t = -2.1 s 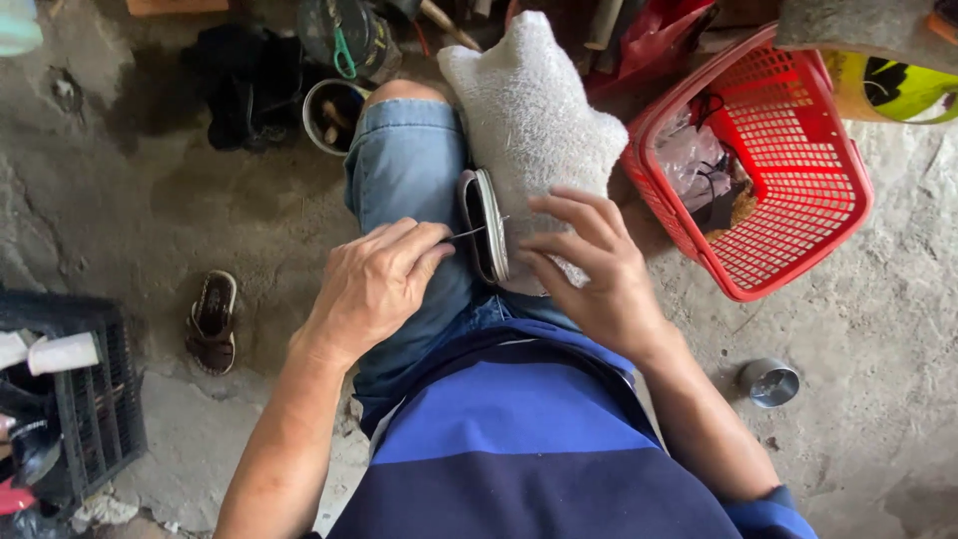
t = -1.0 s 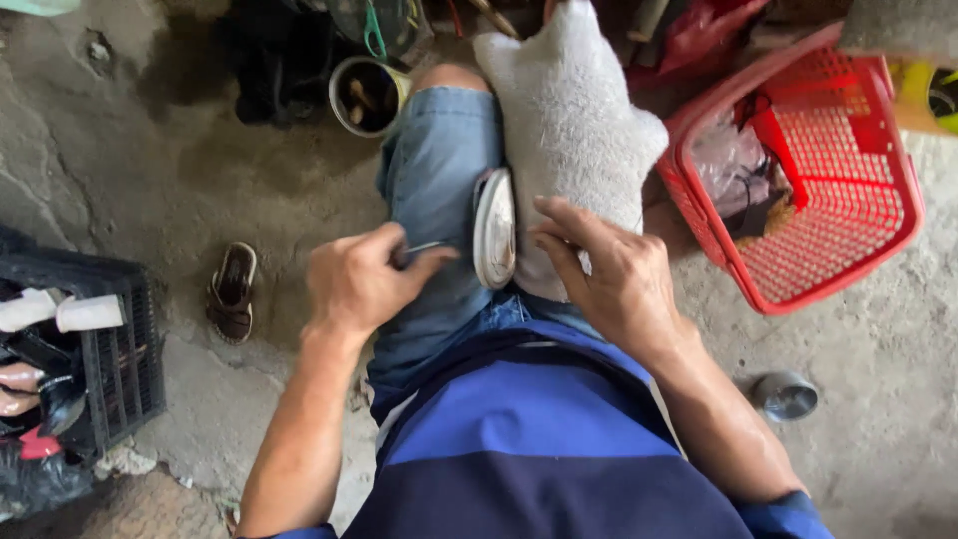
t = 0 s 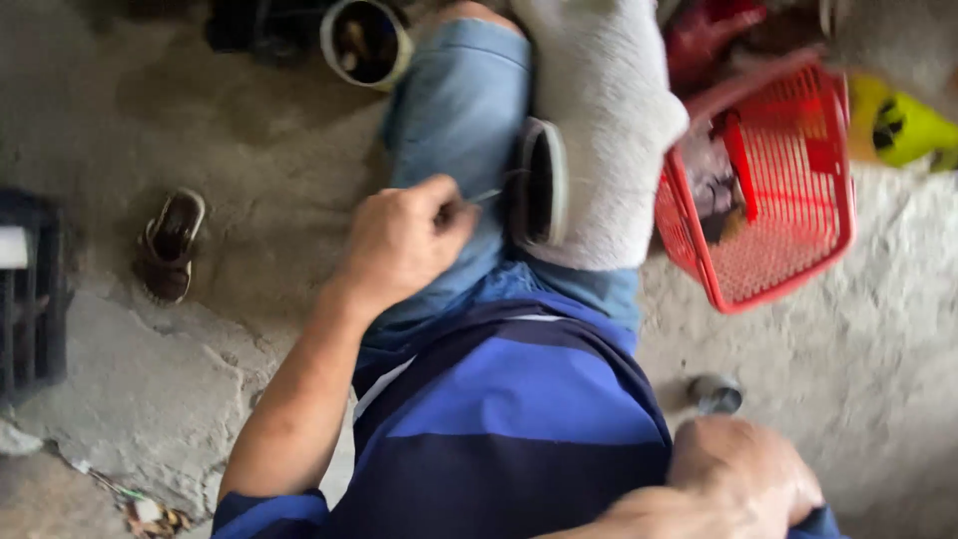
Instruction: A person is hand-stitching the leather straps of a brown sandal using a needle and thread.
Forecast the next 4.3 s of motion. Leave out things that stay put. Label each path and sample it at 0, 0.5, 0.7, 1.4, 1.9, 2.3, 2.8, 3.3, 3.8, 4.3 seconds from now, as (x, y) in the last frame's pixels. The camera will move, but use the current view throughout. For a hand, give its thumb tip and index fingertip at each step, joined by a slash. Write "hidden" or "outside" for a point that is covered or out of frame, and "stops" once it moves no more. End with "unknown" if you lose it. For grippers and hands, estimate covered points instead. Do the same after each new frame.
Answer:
brown leather sandal with white sole: (540, 184) (525, 201) (522, 204) (565, 184) (556, 177) (561, 183) (565, 188) (596, 194) (582, 188) (579, 189)
stitching awl needle: (469, 202) (467, 207) (456, 219) (508, 208) (583, 222) (532, 251) (534, 239) (611, 223) (595, 240) (591, 245)
left hand: (470, 211)/(442, 222) (461, 214)/(445, 222) (458, 222)/(427, 237) (500, 207)/(504, 180) (571, 194)/(593, 188) (575, 243)/(568, 254) (581, 237)/(559, 264) (614, 198)/(600, 166) (583, 209)/(590, 192) (584, 219)/(593, 195)
right hand: outside/(537, 421) (503, 182)/(498, 150) (505, 168)/(507, 161) (611, 205)/(614, 203) (621, 206)/(612, 215) (634, 206)/(622, 216) (633, 203)/(624, 220) (650, 206)/(646, 241) (645, 204)/(629, 225) (646, 203)/(630, 226)

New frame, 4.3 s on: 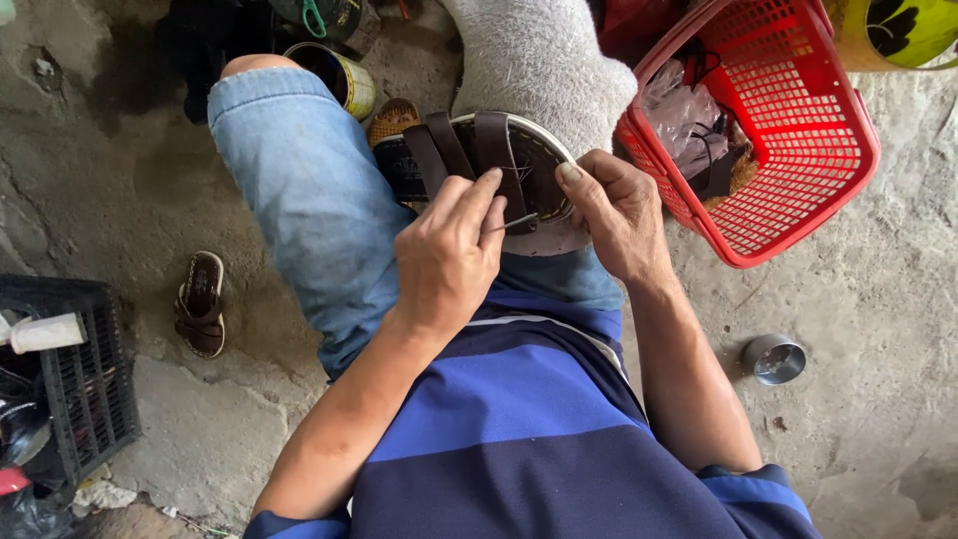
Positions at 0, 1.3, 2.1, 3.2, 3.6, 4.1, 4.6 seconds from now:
brown leather sandal with white sole: (476, 169) (374, 148) (444, 155) (528, 162) (499, 168) stops
stitching awl needle: (512, 223) (275, 177) (407, 217) (507, 160) (549, 135) (562, 140) (563, 143)
left hand: (499, 198)/(501, 172) (319, 179)/(340, 198) (441, 189)/(448, 182) (484, 166)/(490, 115) (509, 194)/(534, 134) (526, 191)/(553, 144) (532, 199)/(554, 146)
right hand: (564, 168)/(562, 196) (626, 129)/(619, 133) (566, 165)/(549, 202) (599, 163)/(608, 198) (600, 142)/(586, 170) stops

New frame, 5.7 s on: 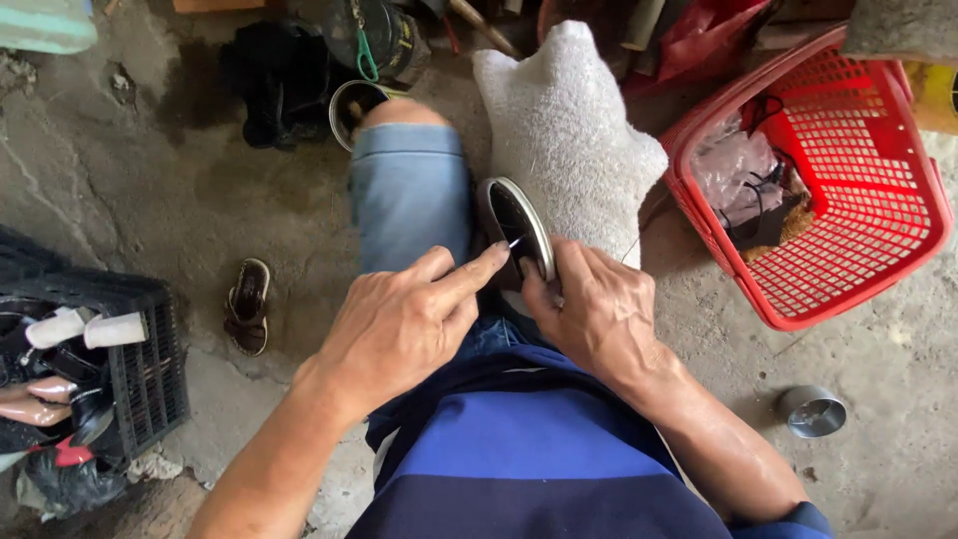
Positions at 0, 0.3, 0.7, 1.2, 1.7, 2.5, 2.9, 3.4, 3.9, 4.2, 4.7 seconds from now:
brown leather sandal with white sole: (515, 237) (515, 234) (520, 231) (469, 253) (486, 242) (486, 242) (486, 242) (486, 242) (486, 242) (486, 242) (483, 232)
stitching awl needle: (509, 246) (521, 244) (485, 253) (437, 264) (480, 245) (463, 247) (472, 247) (371, 267) (412, 261) (421, 265) (410, 269)
left hand: (466, 295)/(508, 245) (484, 280)/(521, 241) (486, 278)/(539, 239) (412, 267)/(439, 264) (457, 259)/(474, 254) (437, 258)/(450, 251) (482, 261)/(450, 263) (401, 281)/(350, 289) (385, 257)/(386, 303) (393, 277)/(391, 304) (435, 269)/(429, 242)
right hand: (537, 262)/(552, 261) (535, 262)/(547, 258) (536, 271)/(555, 275) (470, 299)/(495, 283) (538, 265)/(533, 249) (522, 258)/(514, 229) (528, 271)/(514, 230) (527, 263)/(514, 257) (523, 362)/(500, 338) (452, 266)/(445, 228) (449, 249)/(451, 239)

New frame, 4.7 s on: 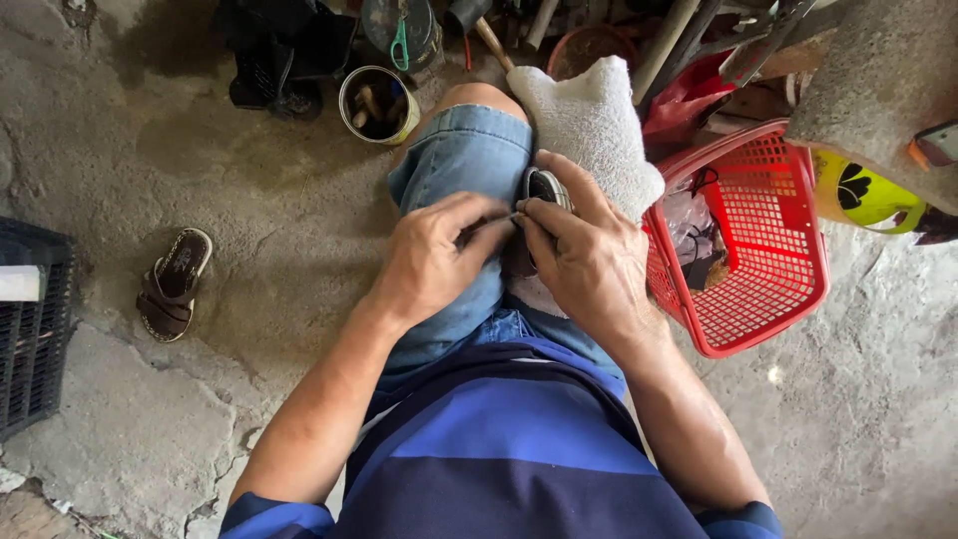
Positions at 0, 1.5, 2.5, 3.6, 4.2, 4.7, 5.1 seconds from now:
brown leather sandal with white sole: (542, 210) (552, 225) (548, 226) (561, 220) (589, 218) (597, 214) (602, 213)
stitching awl needle: (482, 228) (465, 279) (525, 277) (574, 286) (611, 236) (628, 227) (626, 228)
left hand: (511, 230)/(504, 207) (489, 282)/(489, 289) (528, 257)/(542, 252) (558, 259)/(588, 245) (574, 277)/(601, 230) (587, 259)/(619, 228) (578, 264)/(620, 229)
right hand: (524, 214)/(524, 207) (562, 268)/(593, 263) (578, 235)/(585, 243) (584, 265)/(605, 279) (650, 236)/(638, 263) (648, 234)/(639, 266) (639, 240)/(631, 251)

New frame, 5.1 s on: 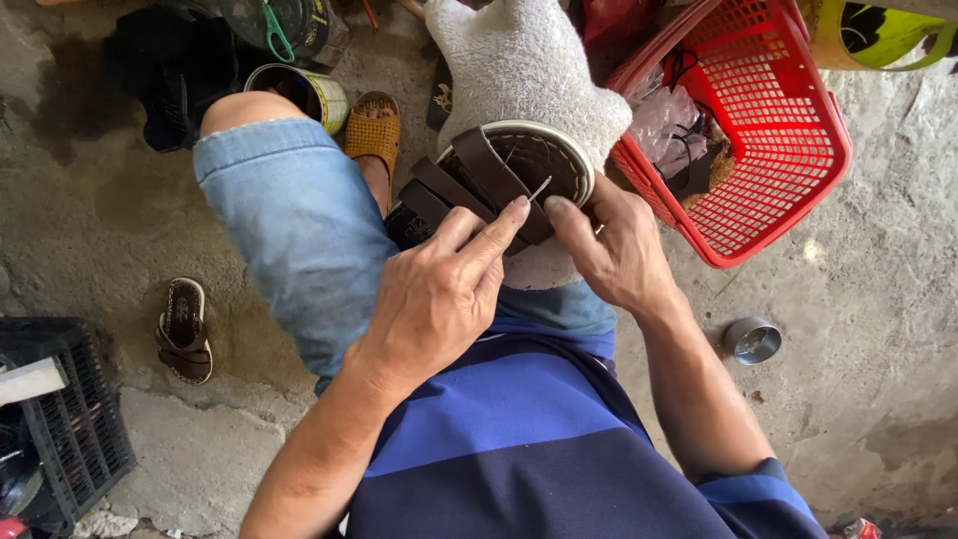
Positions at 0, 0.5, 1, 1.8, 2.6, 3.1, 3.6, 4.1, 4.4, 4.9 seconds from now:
brown leather sandal with white sole: (497, 187) (502, 181) (461, 213) (431, 242) (380, 226) (380, 226) (380, 226) (380, 226) (426, 210) (462, 194)
stitching awl needle: (534, 195) (517, 204) (481, 215) (453, 238) (293, 260) (358, 238) (357, 249) (331, 268) (382, 324) (469, 258)
left hand: (493, 249)/(525, 198) (486, 249)/(522, 197) (439, 243)/(477, 219) (457, 250)/(438, 246) (344, 256)/(278, 273) (336, 236)/(345, 281) (326, 263)/(333, 291) (381, 241)/(389, 242) (427, 296)/(419, 301) (435, 225)/(450, 222)
right hand: (558, 200)/(559, 211) (533, 219)/(554, 235) (535, 229)/(552, 248) (536, 260)/(523, 244) (467, 217)/(452, 199) (519, 303)/(493, 302) (400, 229)/(391, 212) (416, 238)/(397, 178) (462, 238)/(483, 213) (505, 217)/(519, 207)

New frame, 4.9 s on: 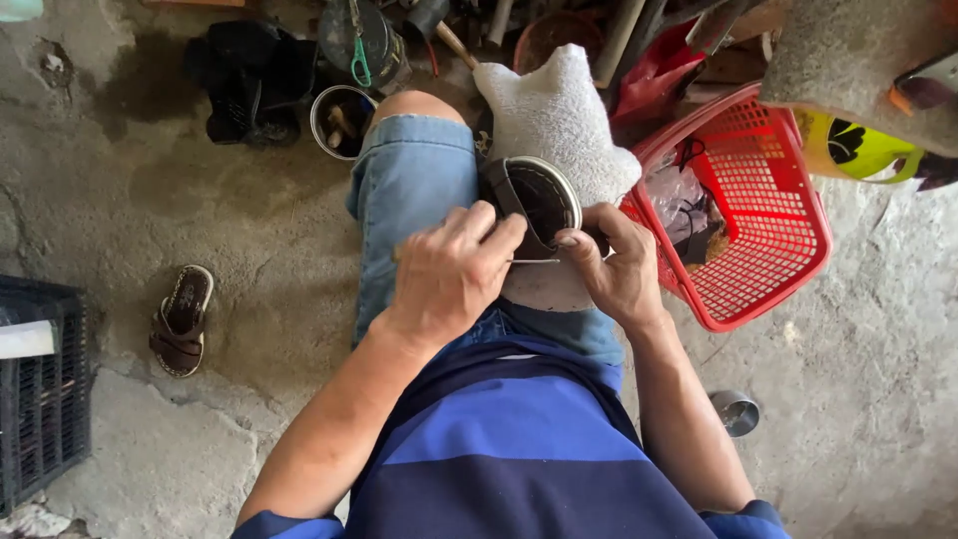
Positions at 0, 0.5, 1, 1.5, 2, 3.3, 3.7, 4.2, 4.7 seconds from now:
brown leather sandal with white sole: (531, 205) (535, 203) (513, 215) (504, 216) (507, 220) (566, 213) stops
stitching awl needle: (528, 260) (532, 275) (510, 267) (489, 258) (487, 272) (608, 217) (613, 203) stops
left hand: (503, 228)/(517, 227) (518, 268)/(517, 266) (436, 303)/(436, 304) (495, 250)/(498, 245) (503, 265)/(507, 268) (563, 259)/(594, 236) (573, 246)/(605, 220) (575, 248)/(609, 220) (577, 254)/(611, 225)
right hand: (560, 233)/(568, 230) (563, 235)/(574, 229) (647, 213)/(636, 223) (549, 236)/(557, 195) (549, 270)/(564, 219) (641, 209)/(618, 237) (636, 204)/(615, 231) stops

